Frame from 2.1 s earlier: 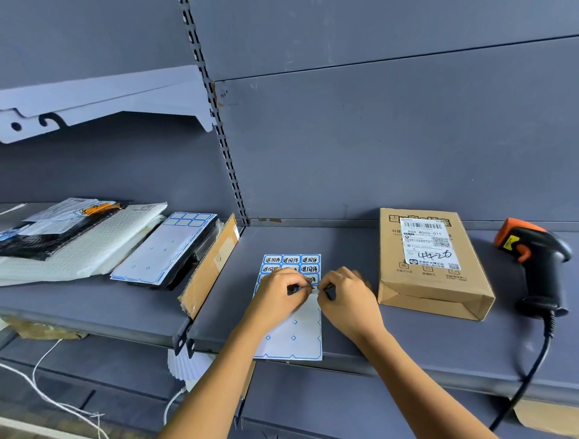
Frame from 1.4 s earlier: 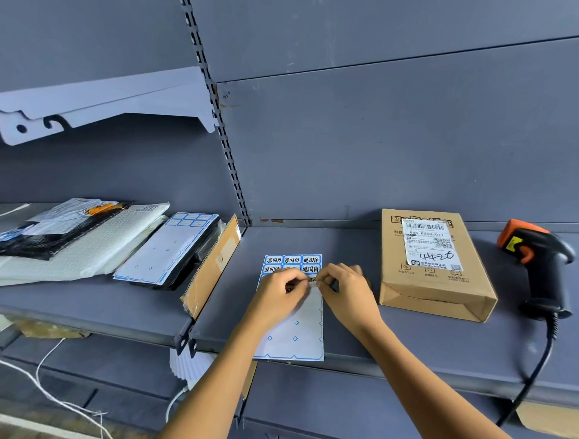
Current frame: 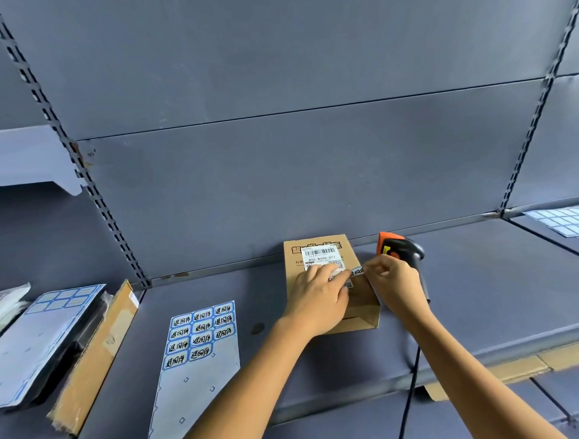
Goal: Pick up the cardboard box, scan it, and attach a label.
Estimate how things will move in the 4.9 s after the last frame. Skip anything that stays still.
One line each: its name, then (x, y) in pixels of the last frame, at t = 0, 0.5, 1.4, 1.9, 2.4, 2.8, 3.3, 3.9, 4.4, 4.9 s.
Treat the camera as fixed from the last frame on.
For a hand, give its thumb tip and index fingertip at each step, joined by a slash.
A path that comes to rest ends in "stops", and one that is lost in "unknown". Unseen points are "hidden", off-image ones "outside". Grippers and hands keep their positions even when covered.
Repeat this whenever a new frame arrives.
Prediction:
cardboard box with white handwritten shipping label: (327, 281) (325, 278) (326, 279) (356, 271) outside hidden hidden hidden outside outside
small blue-bordered sticker: (356, 272) (361, 273) (361, 274) (398, 269) outside hidden hidden hidden outside outside
left hand: (346, 282)/(348, 262) (367, 289)/(358, 271) (371, 289)/(359, 265) (312, 296)/(319, 278) outside outside unknown
right hand: (368, 264)/(362, 267) (371, 270)/(361, 269) (366, 281)/(359, 292) (410, 300)/(411, 281) outside unknown

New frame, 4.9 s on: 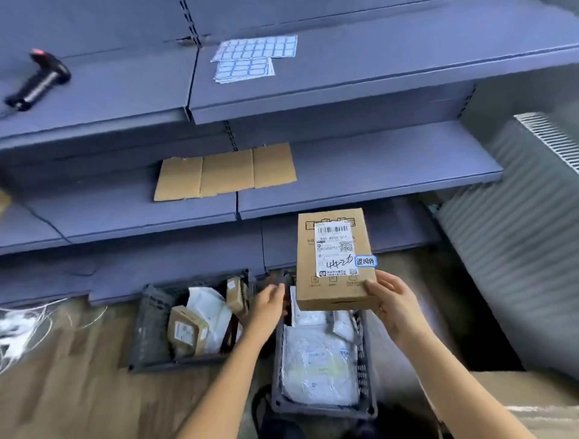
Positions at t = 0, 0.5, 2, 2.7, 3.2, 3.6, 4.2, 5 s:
cardboard box with white handwritten shipping label: (336, 258) (318, 276) (318, 308) (318, 308) (318, 308) (318, 308) (318, 308) hidden
cardboard box with red-cornered shipping label: (237, 296) (237, 296) (237, 296) (237, 296) (236, 297) (223, 289) (168, 257) outside
small blue-bordered sticker: (365, 261) (342, 277) (330, 318) (330, 318) (330, 318) (330, 318) hidden hidden
left hand: (284, 283)/(288, 293) (303, 305)/(300, 297) (271, 341)/(275, 339) (206, 338)/(206, 338) (200, 339)/(200, 340) (193, 336)/(194, 337) (121, 313)/(122, 314) outside
right hand: (364, 283)/(366, 274) (340, 294)/(344, 283) (300, 349)/(302, 352) (221, 321)/(231, 311) (225, 307)/(236, 293) (218, 298)/(232, 289) (179, 258)/(186, 254) outside

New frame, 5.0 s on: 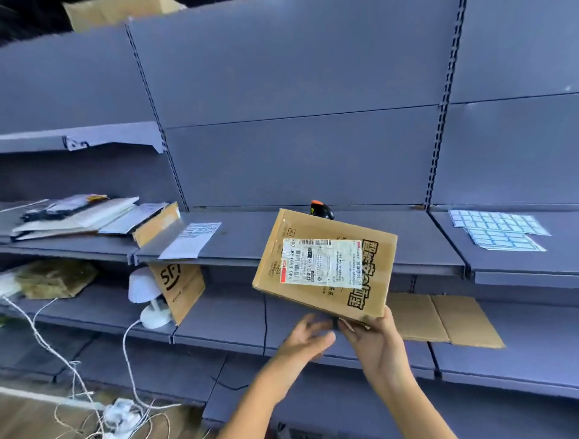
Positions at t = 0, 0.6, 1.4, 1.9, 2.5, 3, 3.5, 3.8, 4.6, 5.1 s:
cardboard box with red-cornered shipping label: (326, 265) (257, 217) (253, 182) (255, 189) (262, 198) (258, 197) (259, 197) (259, 194) (251, 192) (246, 215)
black and orange barcode scanner: (321, 211) (321, 211) (321, 211) (314, 217) (280, 186) (257, 193) (263, 188) (314, 209) (304, 208) (304, 208)
left hand: (337, 334)/(329, 318) (240, 243)/(244, 234) (235, 198)/(239, 191) (238, 201)/(245, 196) (247, 210)/(251, 200) (247, 209)/(249, 198) (248, 209)/(250, 198) (246, 207)/(250, 197) (240, 205)/(246, 200) (197, 223)/(200, 220)
right hand: (362, 315)/(360, 298) (319, 278)/(326, 263) (277, 191)/(285, 192) (305, 225)/(320, 224) (270, 198)/(284, 186) (257, 210)/(260, 195) (265, 203)/(269, 191) (314, 213)/(314, 213) (265, 192)/(271, 194) (257, 209)/(262, 222)

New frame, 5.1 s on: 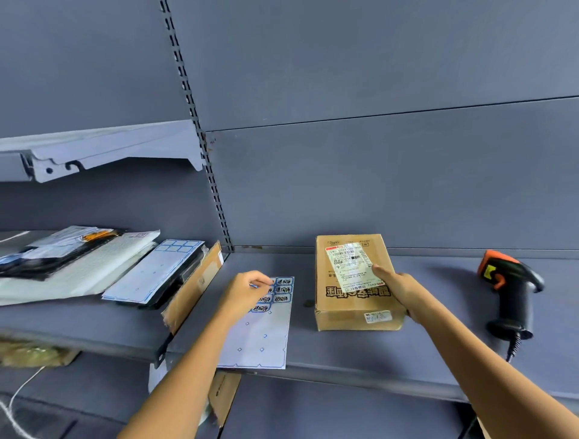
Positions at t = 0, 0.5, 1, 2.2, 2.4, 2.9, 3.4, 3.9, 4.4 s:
small blue-bordered sticker: (261, 308) (261, 308) (262, 303) (267, 281) (277, 261) (321, 264) (392, 257) (384, 265) (390, 268)
left hand: (264, 288)/(273, 285) (270, 313)/(269, 300) (271, 310)/(261, 304) (254, 282)/(256, 286) (280, 263)/(276, 270) (317, 264)/(315, 267) (360, 271)/(361, 263) (368, 273)/(379, 252) (374, 275)/(383, 265)
right hand: (369, 266)/(372, 283) (352, 255)/(354, 244) (286, 295)/(268, 291) (277, 269)/(284, 282) (279, 256)/(290, 275) (322, 264)/(321, 269) (407, 253)/(406, 261) (396, 260)/(394, 266) (398, 269)/(399, 275)

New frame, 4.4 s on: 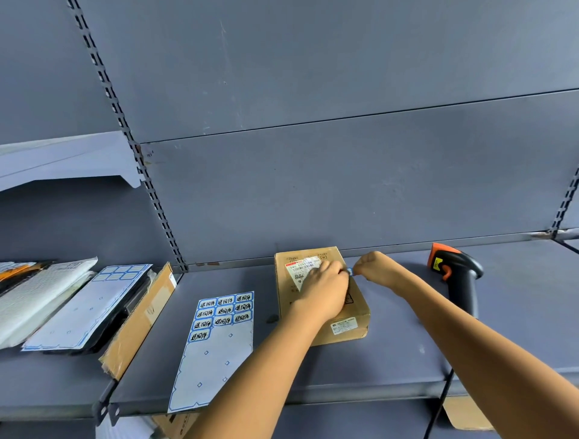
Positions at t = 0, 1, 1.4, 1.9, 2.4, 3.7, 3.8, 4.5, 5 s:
cardboard box with red-cornered shipping label: (320, 294) (316, 294) (341, 276) (382, 258) (383, 261) hidden hidden hidden hidden
small blue-bordered sticker: (349, 272) (331, 260) (366, 252) (415, 243) (417, 245) hidden hidden hidden hidden
left hand: (334, 281)/(342, 269) (300, 274)/(288, 267) (279, 302)/(281, 303) (317, 304)/(324, 303) (321, 307)/(328, 306) outside outside unknown
right hand: (357, 272)/(359, 277) (331, 291)/(340, 275) (359, 286)/(368, 270) (398, 276)/(409, 262) (399, 278)/(412, 264) unknown

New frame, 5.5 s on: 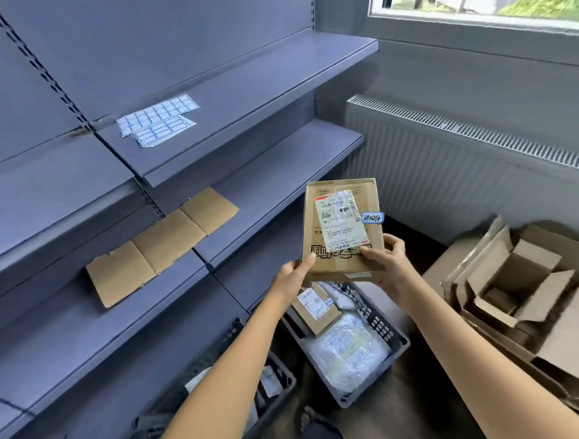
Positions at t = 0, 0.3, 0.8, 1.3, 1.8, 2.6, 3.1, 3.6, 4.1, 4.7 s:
cardboard box with red-cornered shipping label: (343, 229) (333, 236) (323, 278) (351, 328) (369, 342) (363, 341) (365, 334) (365, 334) (365, 334) hidden
small blue-bordered sticker: (372, 217) (358, 221) (339, 256) (359, 307) (377, 326) (371, 327) (371, 328) (371, 328) hidden hidden
left hand: (318, 250)/(316, 261) (311, 240)/(309, 253) (321, 285)/(322, 290) (342, 338)/(343, 339) (357, 355)/(353, 358) (352, 360)/(347, 361) (302, 349)/(303, 348) (251, 403)/(253, 400) (229, 417)/(222, 408) (230, 425)/(226, 413)
right hand: (358, 251)/(374, 237) (357, 232)/(359, 233) (371, 270)/(375, 266) (373, 318)/(376, 313) (368, 337)/(369, 331) (368, 336)/(371, 333) (317, 333)/(319, 326) (259, 385)/(258, 387) (241, 404)/(242, 403) (223, 422)/(229, 403)

